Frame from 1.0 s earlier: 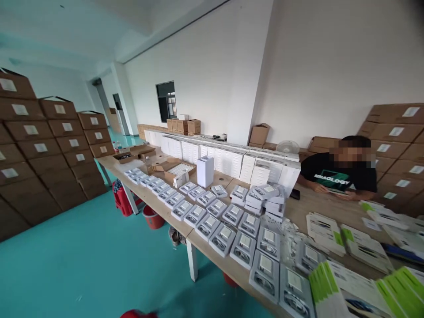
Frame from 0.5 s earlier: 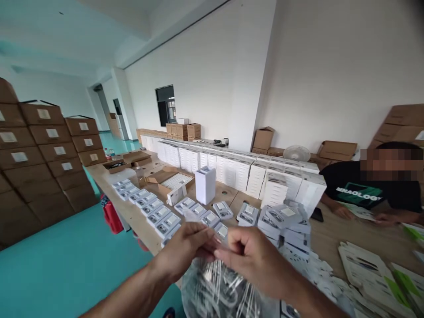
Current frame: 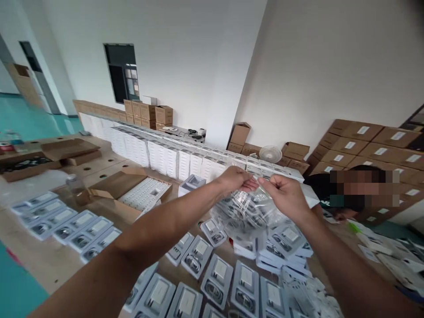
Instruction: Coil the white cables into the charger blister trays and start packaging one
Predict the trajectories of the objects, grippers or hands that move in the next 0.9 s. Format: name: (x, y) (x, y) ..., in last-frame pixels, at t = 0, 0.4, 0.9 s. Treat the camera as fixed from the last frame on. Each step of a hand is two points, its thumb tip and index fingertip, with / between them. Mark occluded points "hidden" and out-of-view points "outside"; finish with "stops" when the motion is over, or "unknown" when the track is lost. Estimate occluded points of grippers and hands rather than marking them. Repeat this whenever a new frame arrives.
clear plastic bag of white cables: (245, 215) (228, 193) (231, 197)
left hand: (254, 176)/(257, 182) (232, 175)/(233, 178) (235, 184)/(233, 187)
right hand: (260, 180)/(277, 192) (235, 175)/(242, 182) (234, 186)/(235, 188)

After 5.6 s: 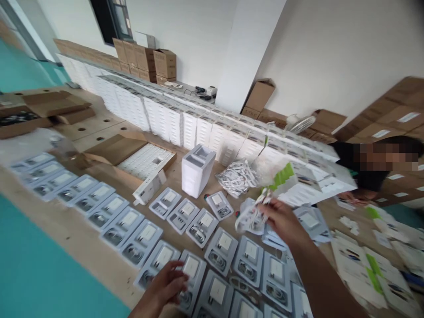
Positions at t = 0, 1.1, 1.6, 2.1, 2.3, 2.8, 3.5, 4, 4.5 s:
coiled white cable: (251, 216) (142, 288) (119, 273) (121, 251) (109, 239) (111, 245) (128, 236) (122, 244) (125, 241)
right hand: (258, 204)/(257, 202) (157, 263)/(158, 262) (133, 252)/(129, 253) (140, 246)/(148, 241) (127, 239)/(134, 222) (120, 236)/(119, 243) (140, 245)/(153, 226) (135, 240)/(136, 238) (132, 246)/(130, 252)

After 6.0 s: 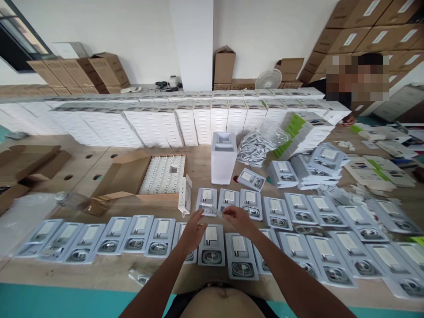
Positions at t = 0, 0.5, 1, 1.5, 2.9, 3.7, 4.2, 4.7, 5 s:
coiled white cable: (139, 277) (139, 277) (139, 277) (139, 277) (213, 234) (216, 238) (216, 243) (219, 244) (218, 247)
left hand: (205, 224)/(205, 210) (205, 219)/(208, 212) (200, 220)/(205, 211) (207, 217)/(209, 214) (209, 250)/(208, 256) (211, 222)/(220, 219) (216, 237)/(220, 251) (220, 244)/(224, 252) (220, 245)/(224, 257)
right hand: (224, 216)/(222, 216) (213, 209)/(210, 208) (211, 211)/(211, 214) (209, 216)/(207, 217) (213, 247)/(208, 237) (224, 247)/(225, 234) (235, 243)/(232, 241) (229, 240)/(228, 245) (228, 243)/(226, 249)

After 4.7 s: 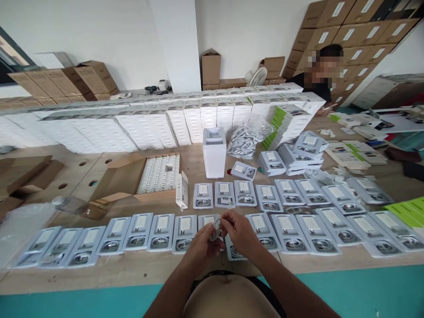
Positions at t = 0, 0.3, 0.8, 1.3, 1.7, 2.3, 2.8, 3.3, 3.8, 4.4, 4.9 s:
coiled white cable: (216, 230) (216, 233) (214, 227) (213, 229) (214, 226) (213, 227) (219, 234) (228, 200) (224, 201) stops
left hand: (215, 223)/(219, 231) (215, 224)/(220, 235) (218, 232)/(215, 223) (212, 228)/(215, 226) (212, 224)/(216, 223) (213, 224)/(216, 223) (217, 231)/(221, 232) (211, 218)/(212, 212) (224, 211)/(227, 200) stops
right hand: (222, 220)/(222, 224) (222, 222)/(221, 228) (235, 223)/(223, 210) (226, 225)/(226, 229) (221, 216)/(220, 222) (222, 221)/(220, 219) (224, 233)/(224, 233) (237, 202)/(233, 200) (228, 202)/(227, 203) (250, 199)/(245, 193) (248, 199)/(245, 195)

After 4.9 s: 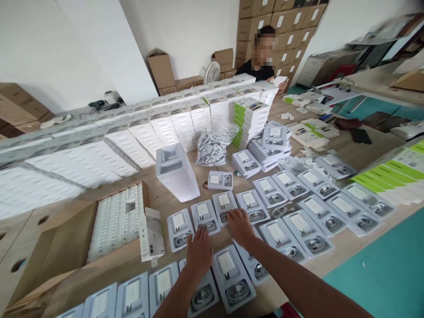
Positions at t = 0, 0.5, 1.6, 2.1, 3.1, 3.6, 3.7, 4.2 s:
coiled white cable: (182, 238) (182, 238) (182, 238) (182, 238) (182, 238) (182, 238) (182, 238) (170, 249)
white printed retail box: (152, 234) (152, 234) (155, 242) (179, 248) outside outside outside outside
white blister tray with charger: (180, 229) (180, 229) (180, 229) (180, 229) (180, 229) (180, 229) (180, 229) (170, 239)
left hand: (211, 251)/(209, 234) (208, 251)/(208, 234) (146, 286)/(132, 279) (142, 316)/(135, 292) outside outside outside outside

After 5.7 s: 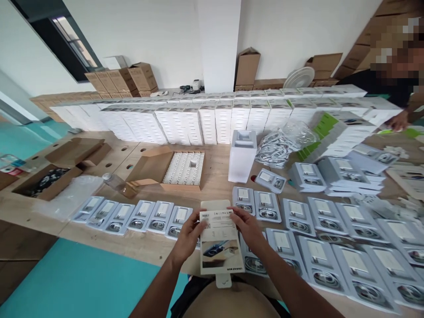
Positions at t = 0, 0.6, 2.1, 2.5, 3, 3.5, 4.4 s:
white printed retail box: (220, 241) (199, 260) (199, 273) (203, 245) (231, 219) (237, 209) (353, 252)
left hand: (205, 220)/(206, 210) (201, 224)/(206, 219) (201, 233)/(205, 226) (201, 214)/(205, 203) unknown
right hand: (231, 214)/(227, 211) (225, 224)/(222, 222) (232, 254)/(218, 238) (227, 228)/(220, 215) (247, 214)/(240, 207) (263, 223)/(271, 208) (354, 294)/(370, 246)

